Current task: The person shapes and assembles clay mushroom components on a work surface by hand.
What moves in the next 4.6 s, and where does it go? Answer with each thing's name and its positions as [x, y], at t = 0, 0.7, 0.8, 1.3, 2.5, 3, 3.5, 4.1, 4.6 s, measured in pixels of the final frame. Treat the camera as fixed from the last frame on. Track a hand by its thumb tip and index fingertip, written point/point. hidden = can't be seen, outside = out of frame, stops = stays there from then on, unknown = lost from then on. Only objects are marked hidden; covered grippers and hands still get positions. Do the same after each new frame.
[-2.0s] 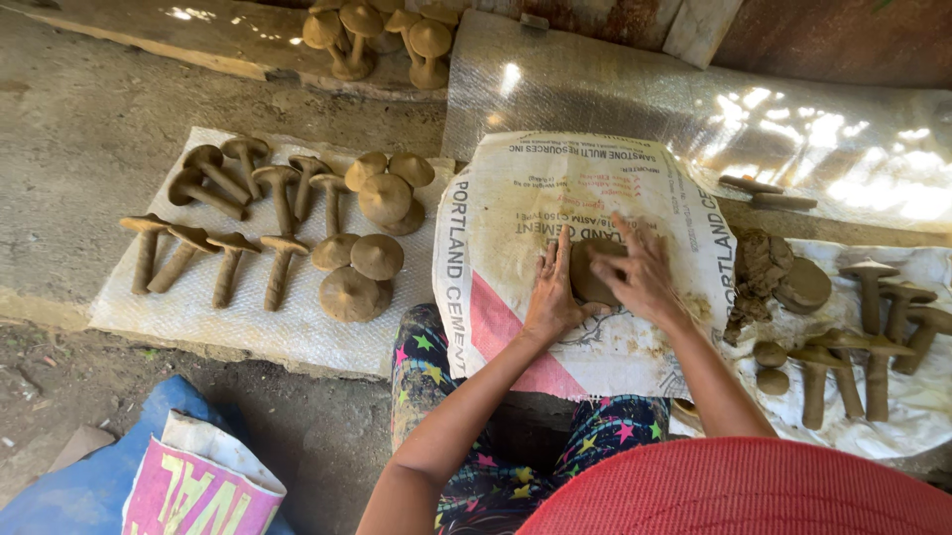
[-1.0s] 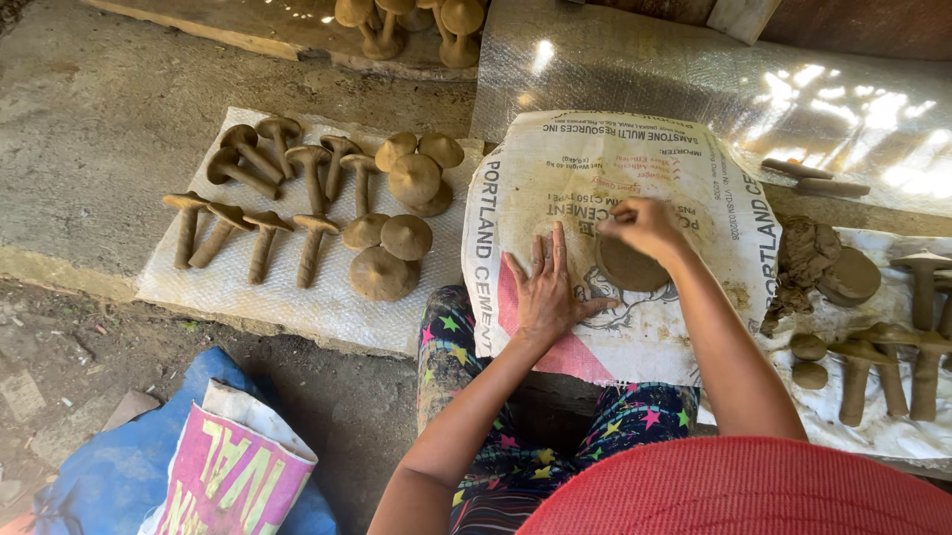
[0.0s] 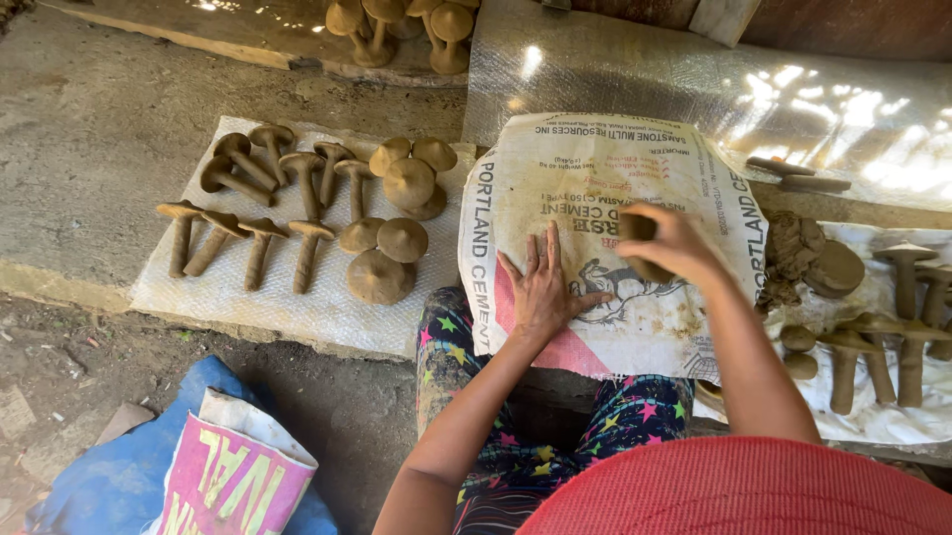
left hand: [613, 302]/[547, 224] [615, 302]/[546, 226] [614, 302]/[543, 226] [613, 303]/[545, 228] [614, 300]/[548, 227] [638, 288]/[637, 240] [635, 280]/[655, 253] [627, 280]/[651, 253] [622, 279]/[647, 256]
right hand: [620, 257]/[628, 215] [633, 288]/[629, 212] [640, 295]/[622, 218] [622, 276]/[619, 221] [711, 171]/[708, 179] [701, 227]/[699, 190] [666, 304]/[644, 212] [652, 304]/[656, 220] [643, 301]/[668, 230]

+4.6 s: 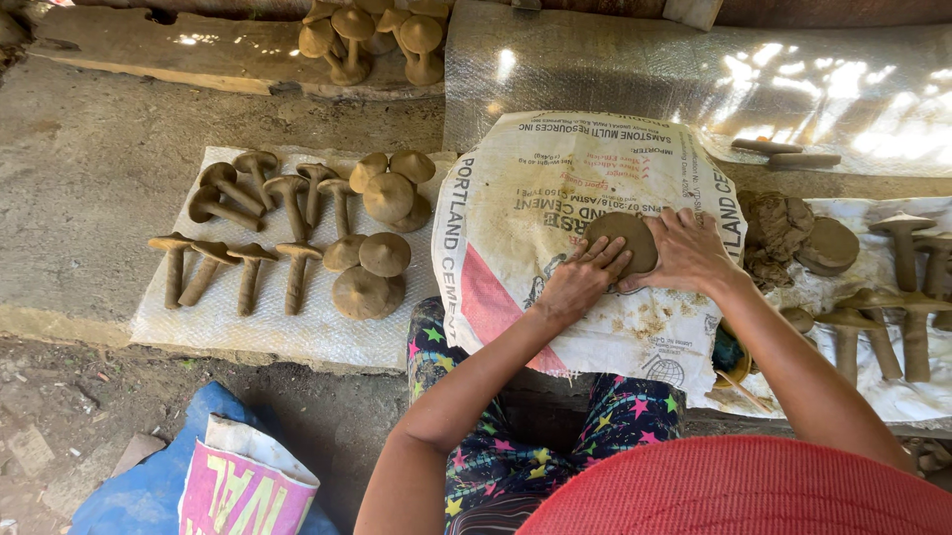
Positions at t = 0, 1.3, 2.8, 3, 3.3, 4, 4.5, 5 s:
left hand: [604, 276]/[627, 251] [600, 276]/[631, 249] [578, 293]/[550, 256] stops
right hand: [627, 297]/[648, 223] [661, 266]/[664, 269] [619, 265]/[619, 206] [613, 228]/[616, 208] [605, 264]/[599, 207] [581, 230]/[605, 197] [617, 240]/[613, 216] [626, 239]/[643, 201]

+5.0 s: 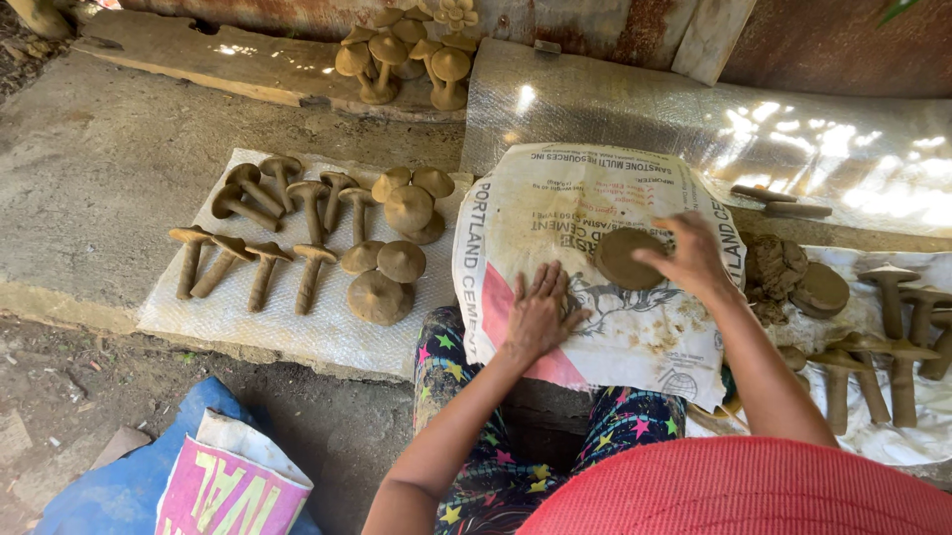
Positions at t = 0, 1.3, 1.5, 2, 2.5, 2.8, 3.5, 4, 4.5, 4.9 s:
left hand: [591, 311]/[560, 269] [591, 311]/[563, 268] [590, 311]/[561, 268] [630, 296]/[593, 227] [628, 293]/[597, 228] [632, 288]/[597, 223] [630, 299]/[586, 216] [624, 298]/[591, 227] stops
right hand: [636, 262]/[654, 229] [646, 239]/[650, 229] [657, 231]/[660, 225] [622, 265]/[623, 223] [632, 260]/[623, 226] [637, 258]/[625, 224] [636, 251]/[651, 236] [621, 252]/[615, 224] [632, 236]/[618, 220] [616, 250]/[617, 212]

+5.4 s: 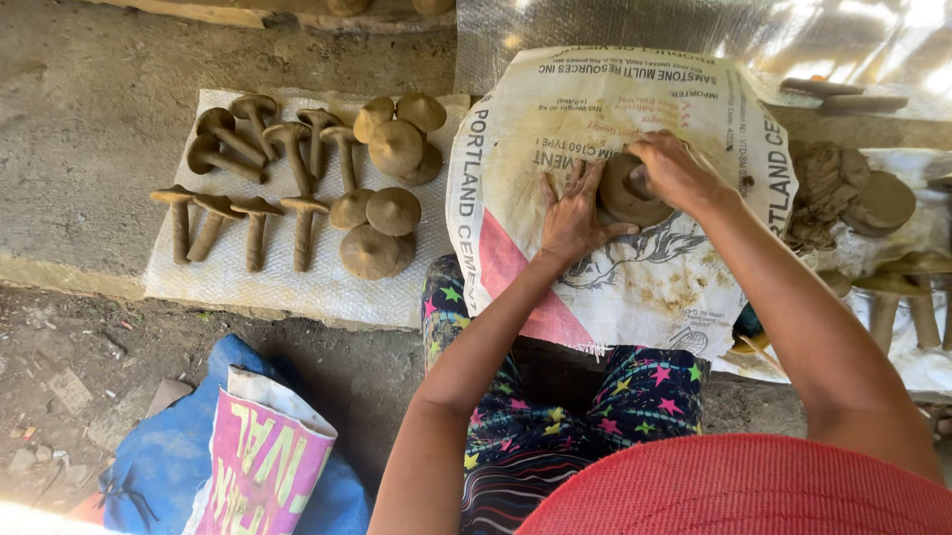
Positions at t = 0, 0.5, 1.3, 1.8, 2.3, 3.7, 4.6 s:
right hand: [645, 168]/[629, 150] [660, 174]/[668, 165] [644, 177]/[632, 148] [649, 175]/[637, 151] [626, 187]/[612, 153] [648, 190]/[635, 155] [636, 184]/[640, 153]

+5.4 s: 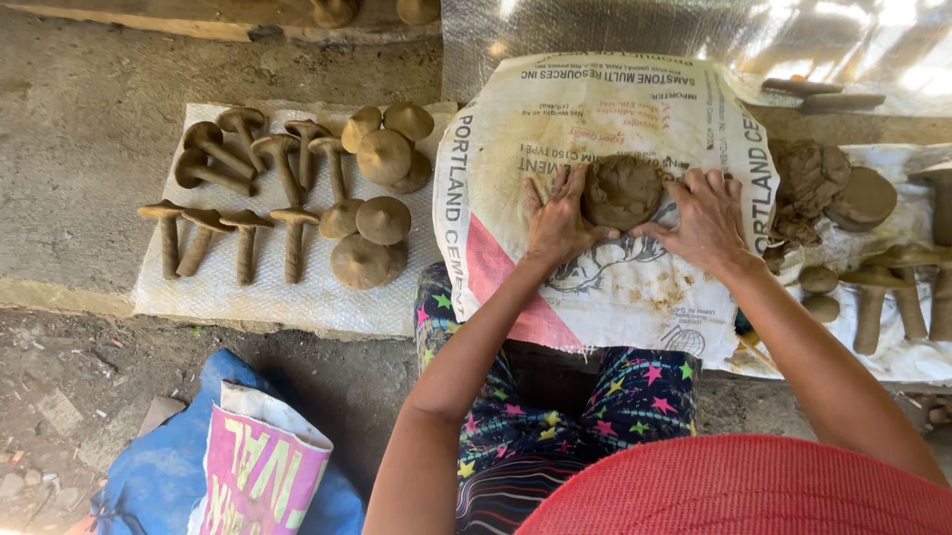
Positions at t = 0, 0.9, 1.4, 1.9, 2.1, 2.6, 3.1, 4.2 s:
left hand: [621, 240]/[579, 166] [623, 240]/[579, 164] [625, 238]/[576, 164] [622, 241]/[566, 148] [622, 240]/[563, 147] [627, 251]/[563, 148] [625, 244]/[578, 169] [623, 246]/[579, 171]
right hand: [635, 246]/[670, 190] [698, 185]/[704, 183] [703, 158]/[705, 157] [684, 170]/[701, 165] [644, 162]/[634, 136] [634, 177]/[635, 138] [612, 204]/[604, 157] [629, 186]/[618, 160]

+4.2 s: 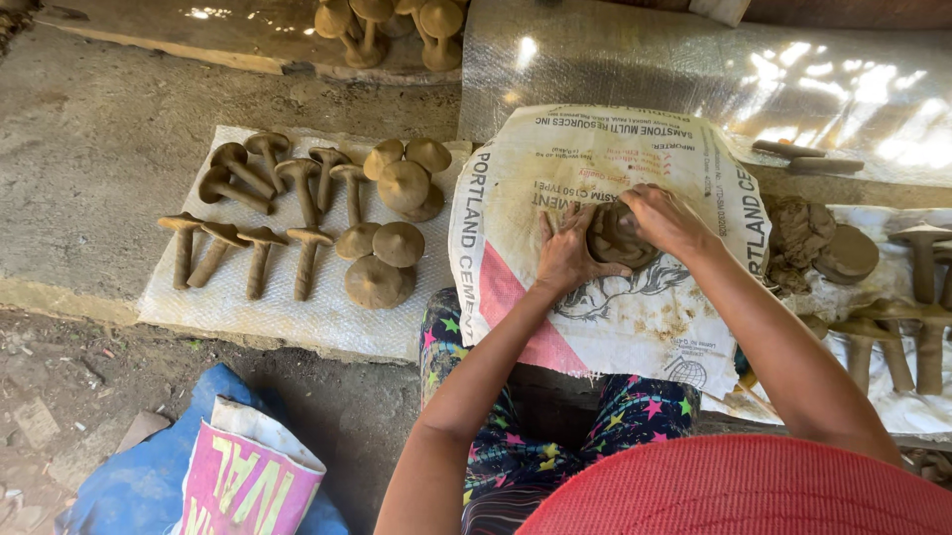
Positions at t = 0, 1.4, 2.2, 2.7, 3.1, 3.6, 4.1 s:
left hand: [629, 278]/[590, 205] [594, 295]/[543, 216] [595, 298]/[544, 216] [590, 271]/[575, 206] [610, 266]/[620, 233] [607, 260]/[612, 232] [622, 255]/[626, 227]
right hand: [636, 223]/[626, 198] [593, 241]/[601, 208] [649, 169]/[652, 161] [694, 203]/[683, 184] [653, 256]/[659, 194] [637, 268]/[661, 218] [640, 277]/[646, 280]

